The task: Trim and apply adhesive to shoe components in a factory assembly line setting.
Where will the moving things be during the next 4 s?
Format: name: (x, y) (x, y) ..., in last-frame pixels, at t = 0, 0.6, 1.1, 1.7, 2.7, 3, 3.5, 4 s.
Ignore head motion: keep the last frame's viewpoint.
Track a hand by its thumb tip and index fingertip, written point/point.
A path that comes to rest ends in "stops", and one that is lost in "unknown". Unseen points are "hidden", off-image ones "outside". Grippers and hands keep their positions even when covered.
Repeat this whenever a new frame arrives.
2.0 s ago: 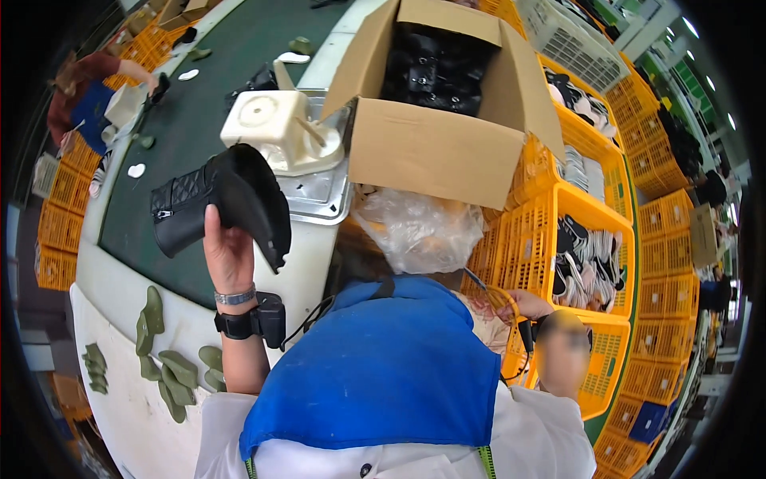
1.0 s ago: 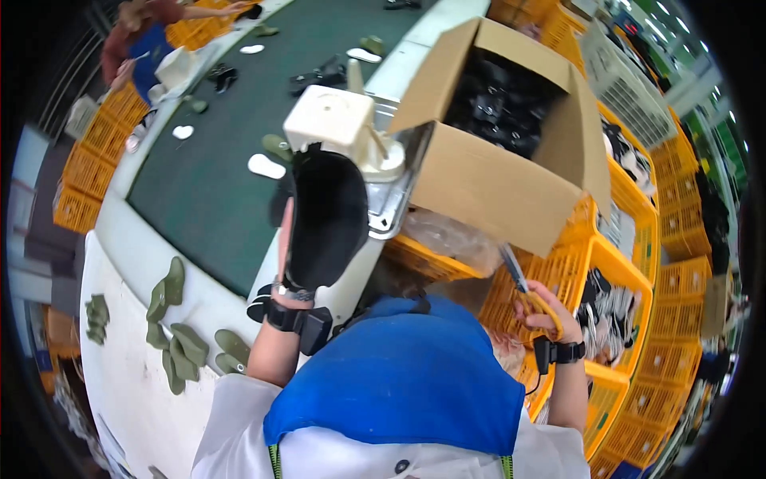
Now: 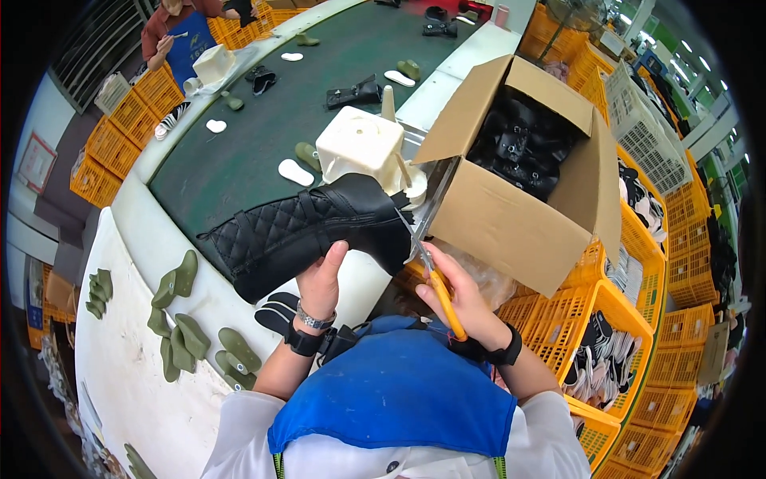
black quilted boot upper: (314, 230) (313, 237) (311, 237) (309, 237) (305, 249) (304, 251) stops
right hand: (419, 290)/(423, 245) (418, 300)/(413, 260) (417, 298)/(420, 260) (415, 296)/(416, 257) (414, 295)/(406, 263) (414, 301)/(409, 267) (418, 301)/(408, 268) (417, 303)/(414, 271)

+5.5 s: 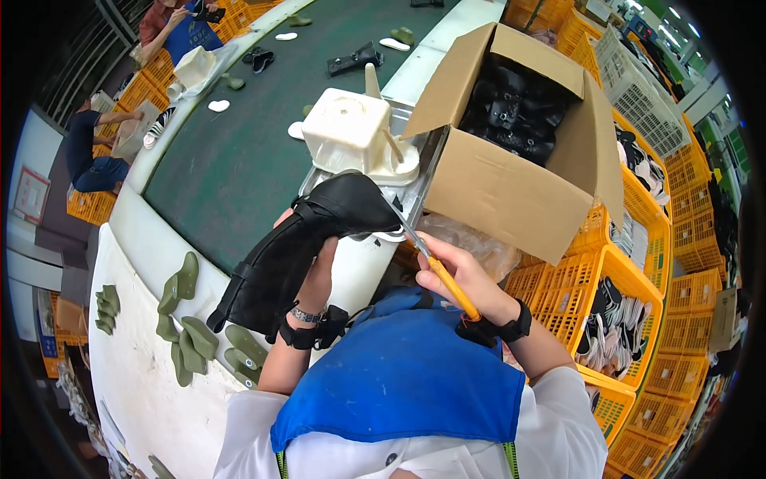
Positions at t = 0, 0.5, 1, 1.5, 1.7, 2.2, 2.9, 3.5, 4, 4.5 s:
black quilted boot upper: (299, 239) (300, 242) (295, 210) (289, 222) (287, 229) (323, 243) (314, 217) (270, 236) (298, 242) (286, 236)
orange-handled scissors: (431, 257) (433, 261) (482, 277) (494, 267) hidden hidden hidden hidden hidden hidden
wooden glue brush: (393, 146) (393, 146) (393, 146) (393, 146) (393, 146) (393, 146) (393, 146) (393, 146) (391, 146) (396, 165)
left hand: (332, 244)/(317, 223) (334, 240)/(318, 220) (292, 215)/(301, 204) (260, 222)/(287, 207) (261, 228)/(281, 213) (300, 227)/(333, 217) (332, 263)/(278, 218) (291, 263)/(270, 241) (314, 288)/(281, 241) (295, 282)/(268, 234)
right hand: (417, 280)/(410, 237) (421, 280)/(409, 247) (474, 290)/(470, 274) (495, 275)/(497, 255) (475, 252)/(477, 239) (416, 255)/(408, 232) (354, 218)/(351, 241) (443, 188)/(448, 188) (389, 151)/(399, 149) (401, 174)/(407, 175)

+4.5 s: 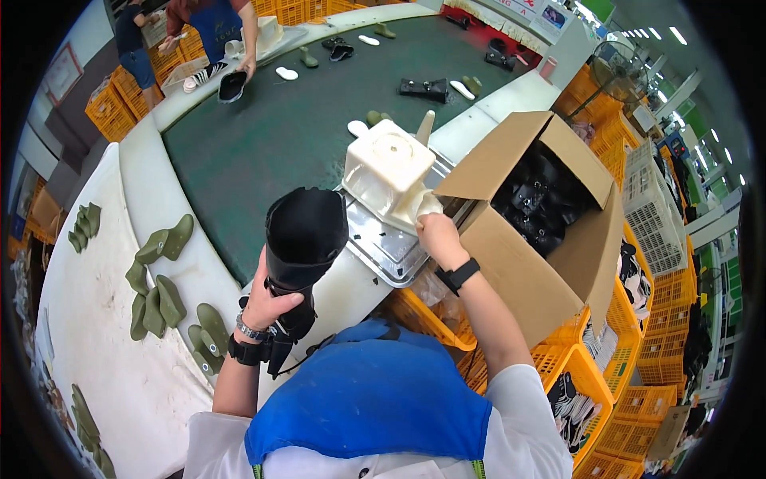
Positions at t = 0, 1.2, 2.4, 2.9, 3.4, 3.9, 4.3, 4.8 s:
black quilted boot upper: (302, 249) (335, 295) (346, 279) (337, 251) (318, 238) (323, 227) (309, 259) (334, 291)
wooden glue brush: (421, 218) (412, 244) (419, 195) (431, 199) (400, 246) (428, 215) (477, 166) (349, 230)
left hand: (298, 297)/(282, 238) (295, 326)/(343, 281) (328, 328)/(322, 251) (337, 303)/(322, 234) (320, 268)/(308, 227) (326, 275)/(294, 216) (268, 241)/(314, 231) (331, 259)/(350, 250)
right hand: (419, 225)/(424, 228) (398, 245)/(397, 239) (410, 192)/(406, 198) (419, 195)/(413, 195) (383, 251)/(379, 249) (418, 209)/(413, 206) (483, 151)/(466, 152) (341, 232)/(336, 226)

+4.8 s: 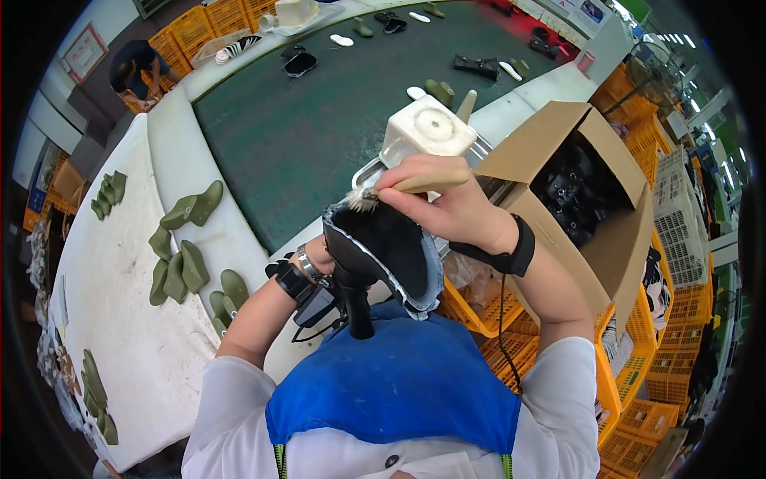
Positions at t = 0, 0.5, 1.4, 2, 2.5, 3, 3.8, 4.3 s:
black quilted boot upper: (371, 261) (370, 253) (338, 171) (356, 112) (363, 105) stops
wooden glue brush: (409, 187) (446, 178) (528, 150) (539, 224) (478, 199) (441, 207) (476, 194) (472, 186)
green shoe last: (235, 289) (235, 289) (235, 289) (235, 289) (207, 295) (215, 289) (261, 200) (275, 193)
left hand: (370, 228)/(389, 222) (336, 251)/(381, 228) (336, 196)/(337, 158) (350, 147)/(361, 127) (238, 288)/(225, 267) (248, 298)/(227, 291) (270, 241)/(259, 226) (312, 295)/(282, 288)
right hand: (389, 196)/(385, 189) (428, 190)/(432, 191) (522, 142)/(513, 148) (540, 215)/(534, 221) (475, 191)/(469, 191) (434, 201)/(430, 202) (471, 190)/(471, 195) (465, 185)/(472, 190)

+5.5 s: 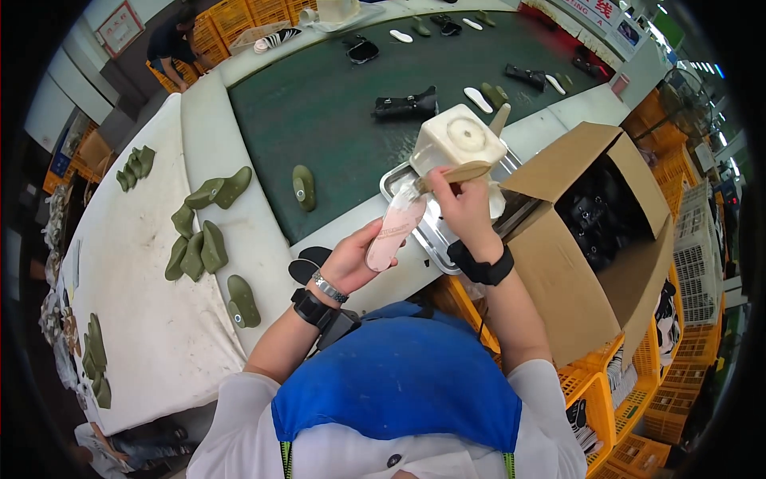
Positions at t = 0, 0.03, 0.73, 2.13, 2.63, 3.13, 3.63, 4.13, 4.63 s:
wooden glue brush: (445, 177) (448, 175) (439, 198) (405, 227) (455, 229) (632, 217) (606, 180) hidden hidden
black insole with pale underside: (396, 229) (396, 229) (394, 231) (371, 214) (297, 180) (306, 170) stops
left hand: (376, 221)/(400, 218) (375, 221)/(399, 218) (374, 221)/(399, 220) (353, 216)/(374, 205) (272, 182)/(293, 172) (266, 206)/(268, 212) (361, 240)/(364, 235) (380, 285)/(378, 277) (370, 266)/(357, 230)
right hand: (432, 177)/(431, 176) (435, 176)/(434, 175) (423, 194)/(423, 195) (391, 226)/(389, 223) (436, 228)/(434, 224) (653, 222)/(637, 210) (614, 182)/(613, 180) unknown

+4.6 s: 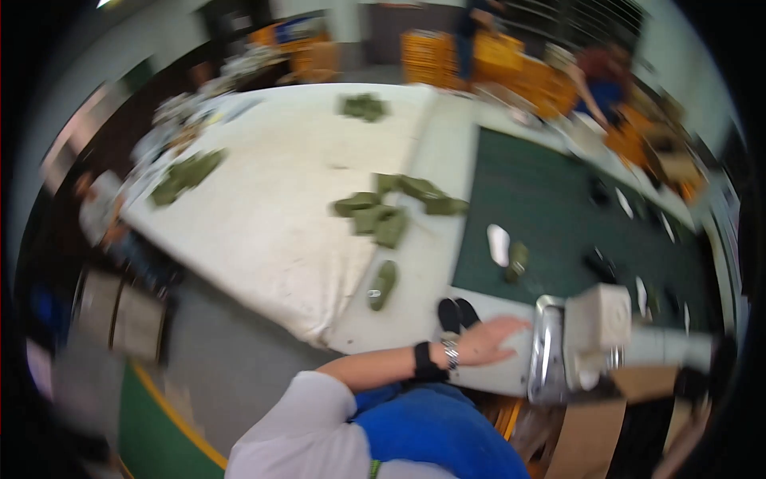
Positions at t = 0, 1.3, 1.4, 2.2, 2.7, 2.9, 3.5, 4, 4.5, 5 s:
orange-handled scissors: hidden hidden hidden hidden hidden hidden (516, 457) (589, 344) (599, 351) (571, 380)
black buckled boot upper: hidden (489, 326) (492, 328) (505, 353) (471, 324) (475, 316) (464, 328) (544, 361) (551, 356) (536, 316)
left hand: (511, 351)/(525, 322) (490, 359)/(497, 334) (492, 360)/(499, 335) (507, 375)/(502, 352) (484, 332)/(473, 311) (483, 332)/(475, 301) (458, 355)/(475, 331) (522, 384)/(553, 356) (520, 386)/(561, 345) (534, 342)/(547, 304)

